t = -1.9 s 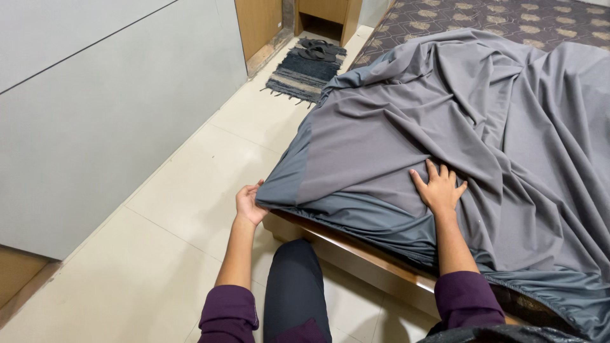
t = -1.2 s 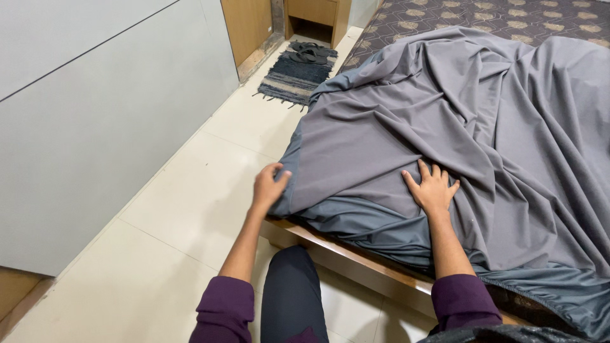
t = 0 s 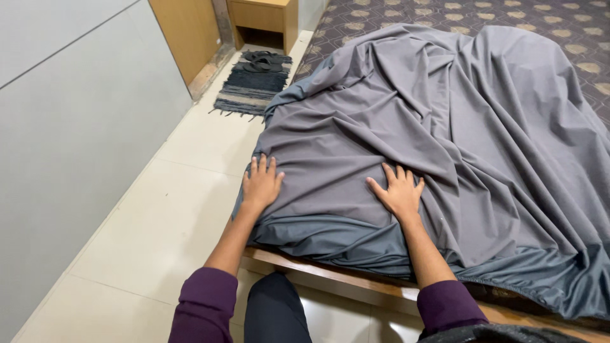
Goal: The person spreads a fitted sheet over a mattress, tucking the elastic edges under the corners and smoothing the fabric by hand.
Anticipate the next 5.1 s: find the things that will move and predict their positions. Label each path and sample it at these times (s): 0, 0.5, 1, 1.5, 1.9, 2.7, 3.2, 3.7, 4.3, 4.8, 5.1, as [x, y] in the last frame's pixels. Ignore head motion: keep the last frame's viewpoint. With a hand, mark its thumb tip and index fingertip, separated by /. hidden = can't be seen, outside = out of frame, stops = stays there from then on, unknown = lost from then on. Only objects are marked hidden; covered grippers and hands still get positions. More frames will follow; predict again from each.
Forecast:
grey fitted sheet: [429, 157] [437, 156] [431, 160] [425, 164] [434, 159] [433, 159] [435, 164] [427, 161] [395, 143] [382, 141] [388, 147]
left hand: [284, 177]/[272, 158] [288, 151]/[275, 134] [277, 235]/[278, 222] [268, 256]/[260, 246] [307, 214]/[299, 188] [311, 216]/[301, 186] [310, 217]/[302, 186] [308, 216]/[299, 184] [309, 218]/[300, 181] [307, 221]/[298, 185] [305, 212]/[292, 178]
right hand: [368, 181]/[386, 164] [364, 187]/[386, 161] [380, 218]/[386, 209] [411, 268]/[422, 249] [449, 272]/[456, 268] [451, 253]/[456, 247] [508, 254]/[515, 238] [398, 191]/[409, 179] [293, 130]/[292, 116] [316, 127]/[325, 110] [321, 165]/[333, 138]

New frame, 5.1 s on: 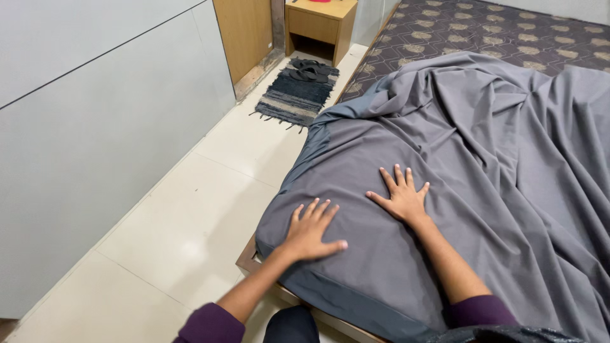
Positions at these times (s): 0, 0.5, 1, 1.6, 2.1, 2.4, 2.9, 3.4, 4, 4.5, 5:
grey fitted sheet: [448, 191] [467, 184] [474, 181] [478, 190] [478, 196] [472, 192] [453, 181] [437, 165] [480, 193] [496, 212] [498, 230]
left hand: [345, 246]/[335, 205] [313, 117]/[310, 116] [352, 100]/[350, 95] [371, 179]/[361, 145] [373, 178]/[364, 148] [373, 178]/[365, 148] [374, 179]/[366, 149] [370, 174]/[361, 146] [375, 171]/[367, 146] [380, 177]/[376, 160] [326, 217]/[323, 193]
right hand: [366, 195]/[383, 168] [365, 194]/[383, 166] [366, 195]/[383, 168] [368, 194]/[397, 165] [448, 163]/[461, 164] [442, 143]/[453, 133] [423, 133]/[441, 131] [356, 113]/[362, 110] [404, 245]/[415, 209] [414, 250]/[424, 219] [412, 249]/[419, 225]

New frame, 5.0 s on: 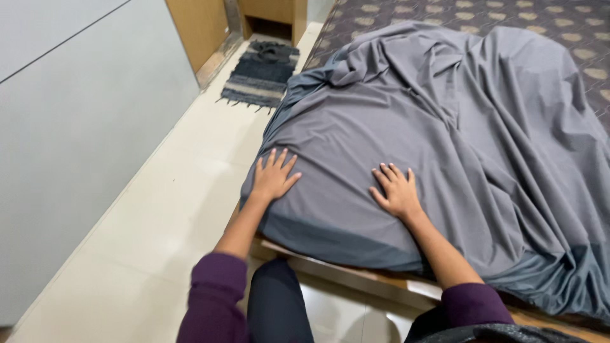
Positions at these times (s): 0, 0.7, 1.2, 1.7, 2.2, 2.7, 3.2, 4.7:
grey fitted sheet: [434, 162] [418, 160] [414, 159] [412, 162] [410, 161] [411, 159] [416, 159] [393, 149]
left hand: [299, 176]/[294, 156] [251, 212]/[252, 211] [236, 214]/[235, 210] [247, 208]/[250, 209] [232, 206]/[232, 201] [228, 215]/[224, 208] [240, 216]/[240, 207] [235, 201]/[260, 198]
right hand: [372, 190]/[375, 170] [315, 261]/[307, 251] [278, 264]/[269, 249] [264, 255]/[257, 237] [266, 242]/[264, 224] [300, 246]/[290, 233] [300, 263]/[298, 250] [254, 207]/[247, 188]

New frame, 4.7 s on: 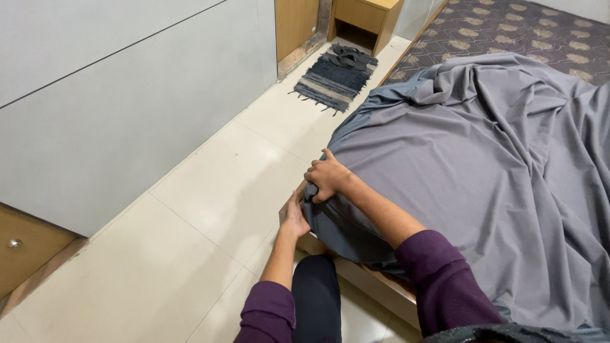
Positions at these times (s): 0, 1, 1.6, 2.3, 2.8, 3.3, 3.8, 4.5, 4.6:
grey fitted sheet: [477, 181] [503, 191] [509, 191] [506, 192] [507, 195] [507, 197] [506, 196] [506, 195] [505, 199]
left hand: [295, 190]/[319, 195] [320, 168]/[315, 169] [345, 166]/[343, 154] [324, 245]/[324, 228] [329, 250]/[327, 232] [333, 253]/[329, 234] [338, 256]/[331, 234] [353, 278]/[352, 247] [354, 275]/[352, 247]
right hand: [317, 201]/[314, 181] [368, 212]/[376, 184] [370, 209]/[383, 184] [349, 283]/[364, 257] [350, 279]/[366, 259] [348, 279]/[369, 258] [365, 287]/[390, 272] [338, 273]/[360, 252] [335, 269]/[359, 252]

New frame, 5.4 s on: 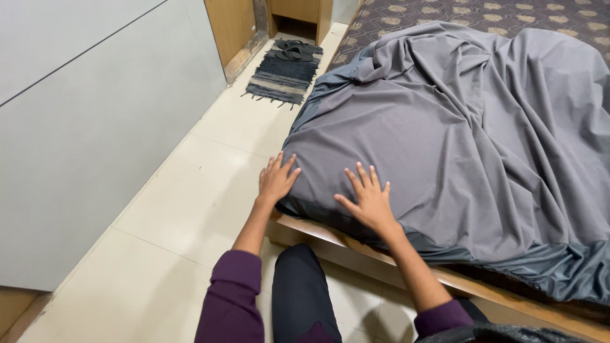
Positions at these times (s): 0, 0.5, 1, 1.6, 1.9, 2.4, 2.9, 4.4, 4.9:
grey fitted sheet: [446, 151] [448, 148] [449, 146] [433, 141] [426, 143] [428, 142] [446, 145] [468, 149] [468, 149]
left hand: [300, 170]/[294, 154] [311, 159]/[307, 141] [266, 158]/[271, 161] [274, 193]/[280, 197] [266, 195]/[289, 203] [274, 173]/[291, 178] [269, 177]/[272, 177] [344, 218]/[356, 210] [344, 217]/[356, 209]
right hand: [337, 198]/[348, 170] [352, 194]/[361, 170] [355, 195]/[364, 171] [283, 195]/[269, 173] [284, 191]/[273, 171] [280, 192]/[275, 175] [289, 201]/[278, 177] [401, 263]/[392, 249] [398, 269]/[411, 255]

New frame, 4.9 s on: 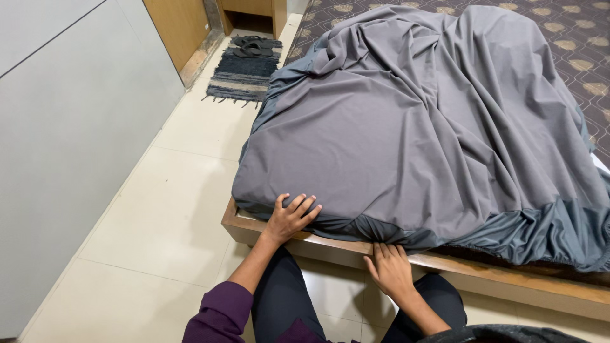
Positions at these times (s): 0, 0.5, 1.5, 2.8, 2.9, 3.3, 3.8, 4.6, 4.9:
grey fitted sheet: [417, 133] [416, 132] [408, 138] [397, 135] [398, 136] [408, 138] [407, 132] [414, 129] [406, 126]
left hand: [309, 215]/[319, 206] [310, 237]/[312, 229] [304, 254]/[297, 230] [268, 239]/[253, 219] [269, 236]/[255, 218] [289, 177]/[284, 157] [298, 170]/[295, 150] [295, 125]/[289, 111] [229, 165]/[231, 166]
right hand: [367, 258]/[378, 242] [343, 262]/[353, 246] [298, 272]/[309, 239] [270, 258]/[282, 227] [277, 262]/[286, 232] [345, 199]/[354, 177] [346, 190]/[358, 165] stops

